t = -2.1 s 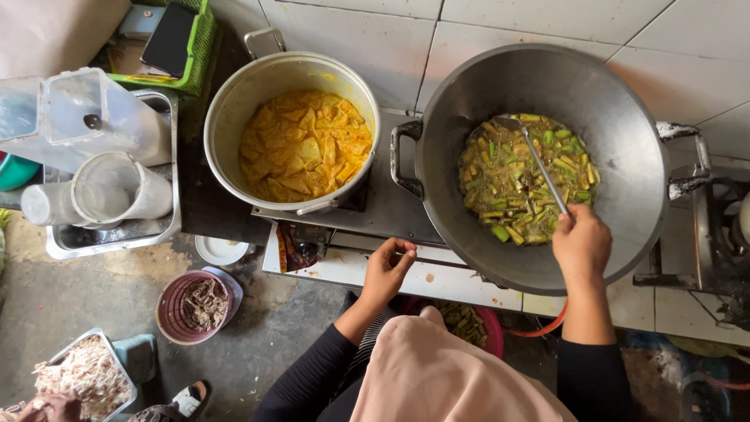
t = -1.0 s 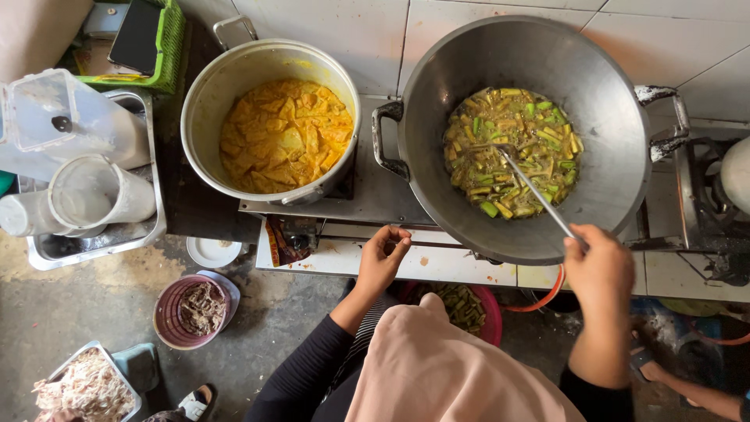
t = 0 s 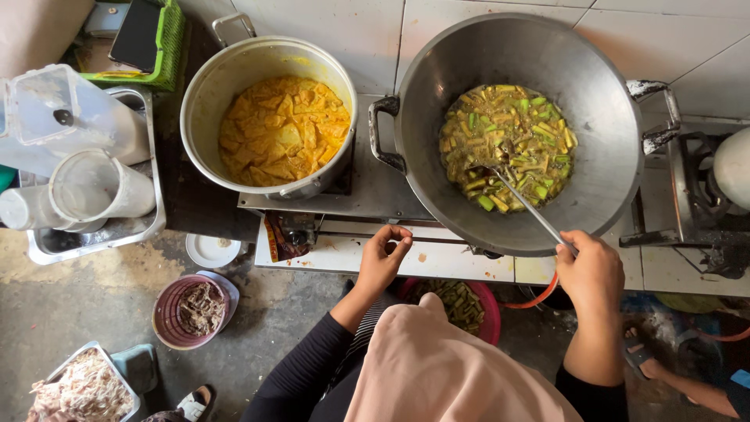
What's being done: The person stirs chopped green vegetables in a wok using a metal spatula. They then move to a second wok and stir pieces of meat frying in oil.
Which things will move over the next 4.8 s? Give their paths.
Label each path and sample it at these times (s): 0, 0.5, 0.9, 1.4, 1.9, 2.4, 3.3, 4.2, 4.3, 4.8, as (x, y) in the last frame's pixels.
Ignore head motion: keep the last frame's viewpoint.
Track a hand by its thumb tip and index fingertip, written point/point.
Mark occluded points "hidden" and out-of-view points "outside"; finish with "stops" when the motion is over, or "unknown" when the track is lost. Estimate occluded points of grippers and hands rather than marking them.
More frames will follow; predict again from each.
long-handled metal spatula: (524, 202) (535, 211) (524, 207) (540, 171) (523, 171) (515, 175) (549, 184) (555, 224) (560, 223) (536, 195)
right hand: (561, 246)/(567, 234) (576, 256)/(578, 244) (569, 255)/(571, 246) (568, 226)/(573, 221) (557, 221)/(561, 214) (551, 230)/(556, 222) (589, 248)/(595, 236) (612, 265)/(616, 249) (619, 267)/(623, 251) (586, 250)/(589, 235)

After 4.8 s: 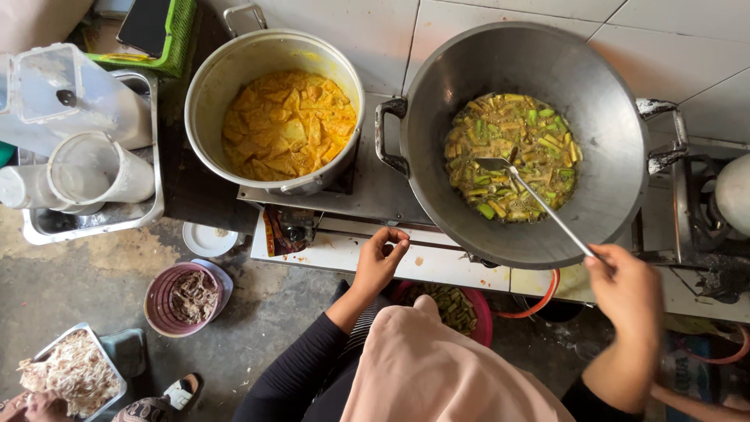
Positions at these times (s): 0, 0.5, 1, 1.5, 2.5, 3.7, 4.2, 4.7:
long-handled metal spatula: (541, 203) (527, 160) (518, 145) (541, 150) (541, 244) (549, 260) (584, 229) (550, 211)
left hand: (406, 242)/(405, 240) (412, 244)/(411, 242) (424, 242)/(423, 240) (430, 239)/(430, 237) (446, 237)/(447, 236) (475, 272)/(476, 269) (484, 264)/(485, 261) (480, 248)/(480, 245)
right hand: (588, 260)/(592, 246) (553, 201)/(556, 191) (557, 191)/(554, 176) (575, 203)/(574, 189) (549, 302)/(557, 291) (550, 326)/(562, 317) (576, 295)/(585, 287) (546, 262)/(546, 259)

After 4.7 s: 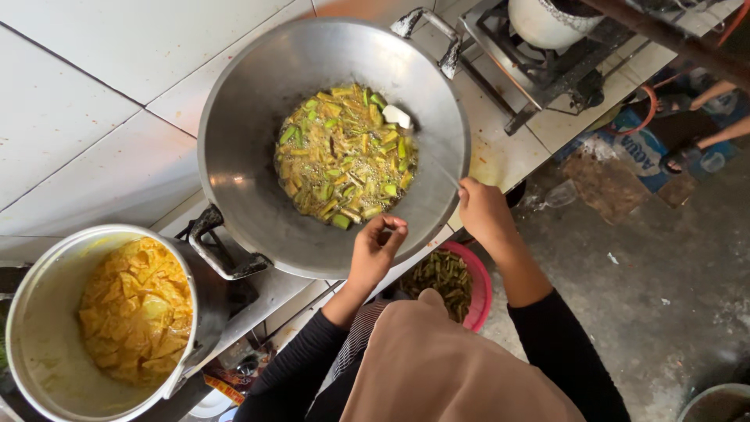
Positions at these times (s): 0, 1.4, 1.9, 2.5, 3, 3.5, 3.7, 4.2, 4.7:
long-handled metal spatula: (429, 149) (438, 206) (420, 173) (452, 201) (411, 187) (429, 198) (444, 213) (420, 196) (386, 200)
left hand: (404, 230)/(403, 227) (379, 220)/(378, 217) (380, 224)/(379, 219) (399, 239)/(399, 236) (415, 249)/(417, 248) (418, 253)/(419, 251) (419, 255)/(418, 250) (412, 256)/(412, 253) (409, 258)/(410, 254)
right hand: (461, 190)/(460, 186) (495, 241)/(487, 225) (467, 218)/(460, 203) (511, 238)/(505, 222) (462, 226)/(456, 212) (483, 230)/(477, 216) (498, 237)/(492, 223) (459, 222)/(455, 208) (436, 231)/(434, 220)

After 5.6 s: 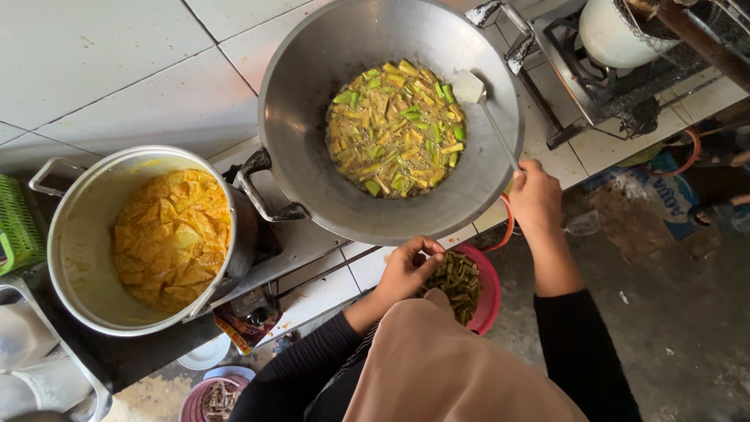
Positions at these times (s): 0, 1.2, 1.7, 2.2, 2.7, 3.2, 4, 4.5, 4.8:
long-handled metal spatula: (495, 129) (496, 154) (495, 153) (490, 145) (460, 149) (480, 184) (467, 194) (461, 165) (463, 188)
left hand: (440, 257)/(440, 253) (462, 267)/(462, 263) (465, 267)/(465, 264) (466, 266)/(465, 265) (466, 267)/(466, 266) (469, 268)/(468, 269) stops
right hand: (517, 172)/(521, 165) (518, 204)/(522, 200) (516, 200)/(520, 196) (517, 190)/(520, 187) (490, 188)/(491, 183) (531, 225)/(527, 210) (510, 234)/(506, 222) (498, 216)/(496, 202) (505, 230)/(500, 216)

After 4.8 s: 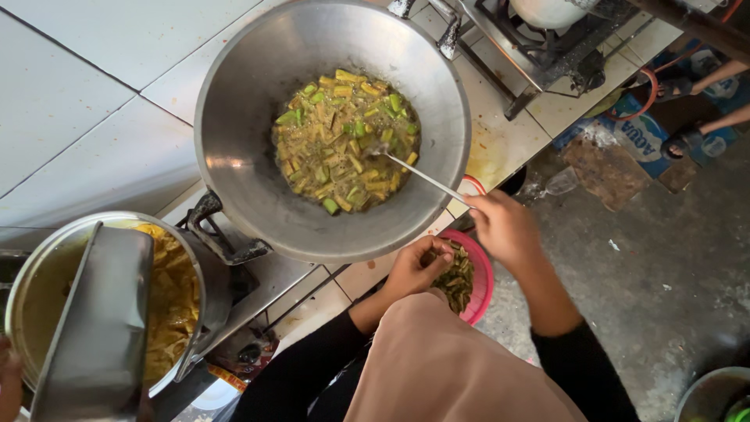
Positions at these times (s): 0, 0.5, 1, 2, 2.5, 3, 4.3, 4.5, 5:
long-handled metal spatula: (423, 176) (464, 197) (420, 177) (417, 152) (436, 179) (474, 200) (418, 173) (434, 170) (448, 122)
right hand: (473, 211)/(465, 198) (532, 230)/(520, 214) (465, 209)/(461, 197) (452, 181)/(452, 175) (489, 207)/(481, 192) (535, 229)/(526, 212) (470, 211)/(462, 198) (488, 205)/(483, 194) (480, 162)/(482, 157)

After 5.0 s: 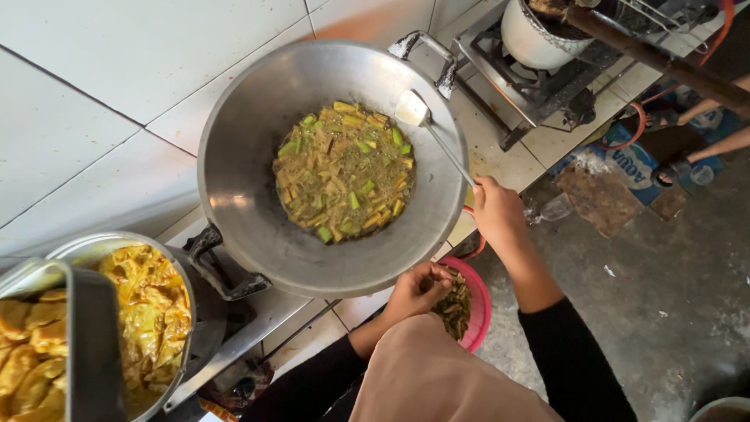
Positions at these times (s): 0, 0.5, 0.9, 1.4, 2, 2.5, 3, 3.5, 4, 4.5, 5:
long-handled metal spatula: (444, 147) (419, 184) (416, 199) (477, 210) (414, 220) (412, 183) (403, 206) (447, 181) (448, 206) (441, 214) (442, 214)
right hand: (475, 186)/(476, 180) (449, 206)/(450, 200) (460, 223)/(456, 209) (536, 244)/(528, 230) (465, 249)/(460, 236) (453, 225)/(450, 211) (460, 238)/(450, 227) (496, 224)/(492, 211) (505, 238)/(497, 226) (502, 245)/(494, 233) (503, 245)/(494, 234)

